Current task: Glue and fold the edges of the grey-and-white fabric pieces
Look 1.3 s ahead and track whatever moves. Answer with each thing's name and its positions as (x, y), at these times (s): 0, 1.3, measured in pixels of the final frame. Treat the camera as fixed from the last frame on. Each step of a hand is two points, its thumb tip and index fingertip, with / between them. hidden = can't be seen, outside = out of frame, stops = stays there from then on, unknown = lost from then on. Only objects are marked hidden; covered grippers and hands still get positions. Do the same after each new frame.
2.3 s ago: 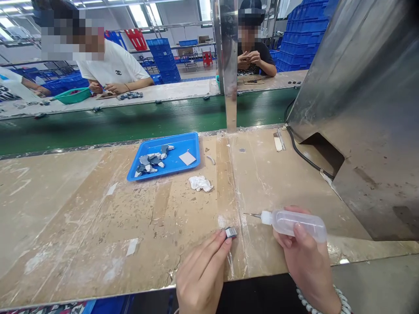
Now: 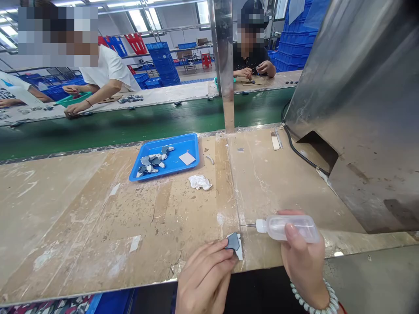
left hand: (226, 260)/(235, 263) (233, 243)/(235, 251)
right hand: (283, 223)/(281, 217) (271, 225)/(276, 227)

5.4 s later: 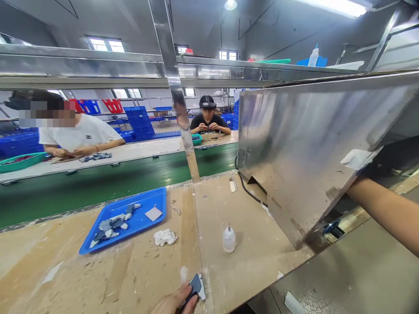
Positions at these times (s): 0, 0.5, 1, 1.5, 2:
grey-and-white fabric piece: hidden hidden (193, 305) outside outside
bunch of grey, white and maroon fabric pieces: hidden (270, 246) (249, 219) stops

